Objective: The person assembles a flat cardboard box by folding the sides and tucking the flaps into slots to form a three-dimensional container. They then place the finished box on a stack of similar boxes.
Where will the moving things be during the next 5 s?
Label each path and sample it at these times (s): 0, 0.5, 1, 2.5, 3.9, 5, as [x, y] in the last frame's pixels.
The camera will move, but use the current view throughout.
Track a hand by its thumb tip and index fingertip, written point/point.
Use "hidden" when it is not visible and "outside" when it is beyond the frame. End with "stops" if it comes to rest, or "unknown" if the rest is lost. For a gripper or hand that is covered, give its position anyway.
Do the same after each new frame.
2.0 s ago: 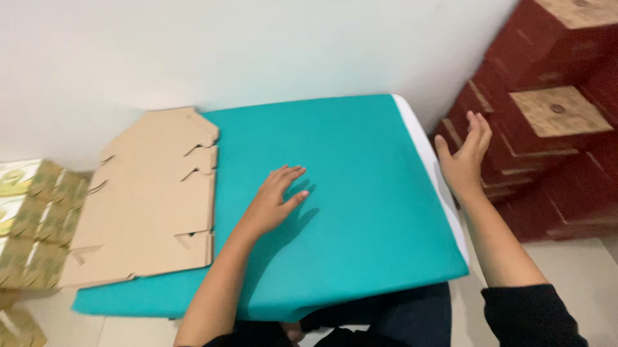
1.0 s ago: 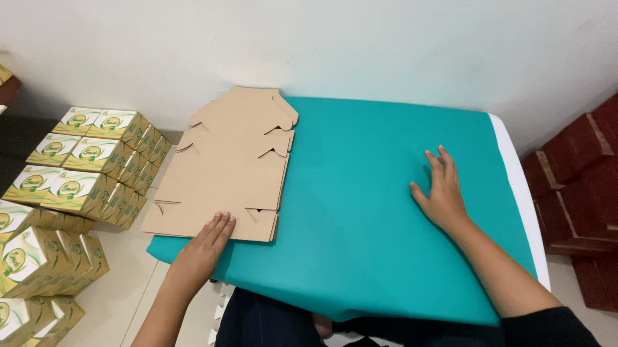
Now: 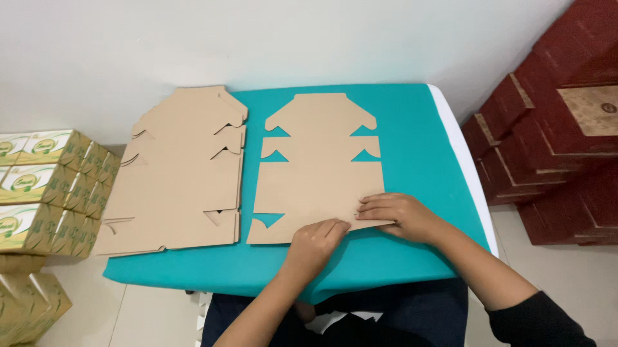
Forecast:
die-cut cardboard box blank with red printed side: [321, 169] [335, 165] [337, 152] [337, 147] [344, 146] [332, 138]
left hand: [345, 229]/[344, 228] [283, 234]/[303, 220] [297, 220]/[311, 207] [340, 224]/[332, 189] [289, 194]/[283, 167] [334, 174]/[330, 147]
right hand: [371, 225]/[359, 219] [385, 234]/[375, 220] [391, 207]/[384, 204] [339, 210]/[333, 188] [389, 200]/[402, 156] [376, 125]/[384, 105]

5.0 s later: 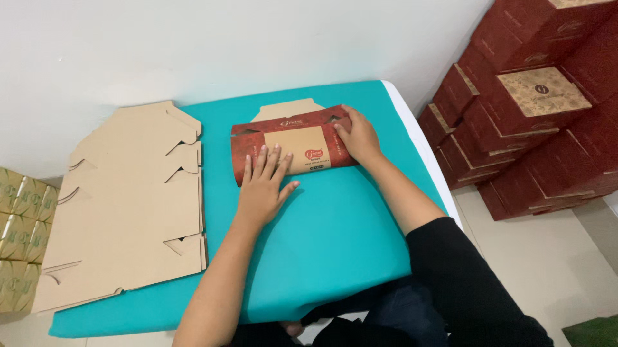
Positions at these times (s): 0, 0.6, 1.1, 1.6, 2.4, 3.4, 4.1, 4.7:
die-cut cardboard box blank with red printed side: [294, 145] [295, 144] [295, 144] [295, 144] [297, 143] [298, 165] [298, 153] [297, 152]
left hand: [300, 182]/[292, 155] [301, 188]/[291, 161] [306, 194]/[288, 168] [300, 192]/[284, 170] [249, 173]/[235, 163] [226, 170]/[222, 173] [221, 169]/[192, 149] [210, 198]/[231, 171]
right hand: [336, 126]/[341, 105] [308, 162]/[301, 149] [298, 186]/[290, 173] [339, 177]/[332, 168] [357, 166]/[362, 150] [345, 163]/[332, 157] [309, 186]/[316, 165] [329, 174]/[329, 161]

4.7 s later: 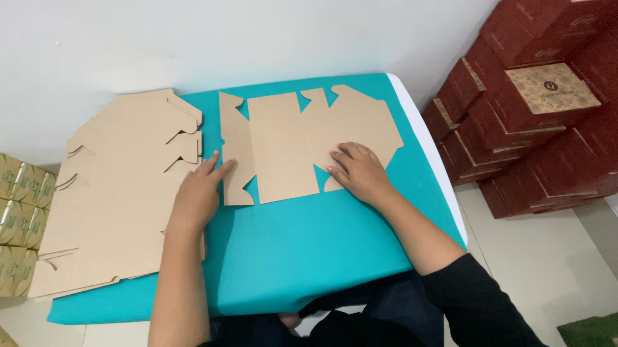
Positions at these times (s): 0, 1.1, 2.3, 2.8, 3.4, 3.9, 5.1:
die-cut cardboard box blank with red printed side: [299, 145] [299, 143] [300, 164] [296, 162] [297, 154] stops
left hand: [210, 188]/[232, 162] [237, 176]/[231, 165] [278, 236]/[245, 192] [267, 221]/[254, 187] [280, 231]/[267, 196] [283, 232]/[266, 195] [300, 192]/[300, 178]
right hand: [331, 168]/[331, 155] [256, 181]/[250, 175] [308, 235]/[294, 192] [301, 202]/[301, 200] [294, 177]/[301, 162] [284, 206]/[276, 194] [339, 226]/[331, 179]

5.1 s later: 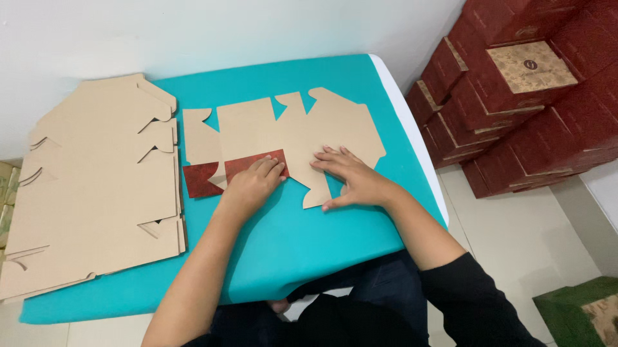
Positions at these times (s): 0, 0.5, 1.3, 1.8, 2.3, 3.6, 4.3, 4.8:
left hand: [282, 179]/[282, 165] [281, 179]/[281, 166] [290, 189]/[286, 162] [299, 194]/[297, 170] [300, 200]/[294, 171] [309, 173]/[311, 163] [333, 190]/[329, 166] [332, 193]/[326, 169]
right hand: [322, 213]/[313, 166] [318, 204]/[313, 177] [304, 140]/[311, 141] [307, 174]/[303, 167] [337, 173]/[329, 166] [362, 170]/[361, 168] [347, 178]/[337, 166] [381, 172]/[372, 163]

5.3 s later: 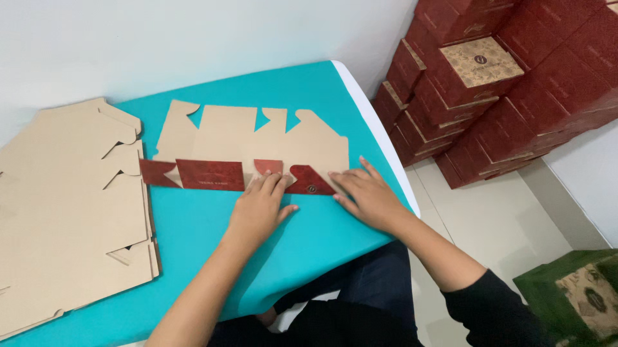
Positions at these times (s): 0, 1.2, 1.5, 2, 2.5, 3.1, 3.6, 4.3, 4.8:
die-cut cardboard box blank with red printed side: [251, 150] [273, 155] [262, 160] [254, 161] [254, 160] [251, 158] [253, 159] [300, 165] [292, 159]
left hand: [296, 208]/[289, 176] [264, 232]/[259, 203] [254, 246]/[243, 218] [257, 255]/[247, 237] [247, 240]/[242, 241] [243, 244]/[242, 232] [244, 250]/[250, 240] [203, 205]/[187, 189] [232, 219]/[196, 172]
right hand: [334, 198]/[330, 178] [312, 246]/[301, 220] [302, 241]/[289, 221] [298, 242]/[287, 221] [287, 230]/[295, 224] [272, 255]/[260, 241] [304, 223]/[294, 215] [290, 215]/[277, 201] [258, 204]/[254, 178]

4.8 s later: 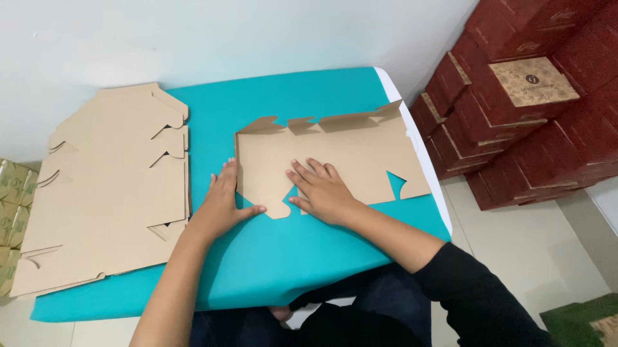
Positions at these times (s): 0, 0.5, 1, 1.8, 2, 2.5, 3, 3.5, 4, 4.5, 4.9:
die-cut cardboard box blank with red printed side: [328, 159] [322, 158] [323, 155] [322, 154] [323, 154] [321, 154] [315, 152] [311, 153] stops
left hand: [265, 210]/[237, 161] [259, 209]/[243, 173] [259, 213]/[243, 172] [247, 181]/[239, 175] [246, 184]/[241, 174] [248, 186]/[245, 173] [282, 195]/[285, 163] [280, 196]/[273, 175] [288, 211]/[284, 178] [267, 188]/[262, 163] [265, 183]/[248, 144]
right hand: [291, 199]/[289, 174] [280, 208]/[279, 176] [277, 207]/[279, 197] [267, 194]/[253, 190] [274, 197]/[259, 187] [323, 177]/[307, 162] [321, 182]/[307, 169] [314, 180]/[302, 167] [311, 183]/[300, 168] [306, 215]/[304, 191] [304, 212]/[303, 195]

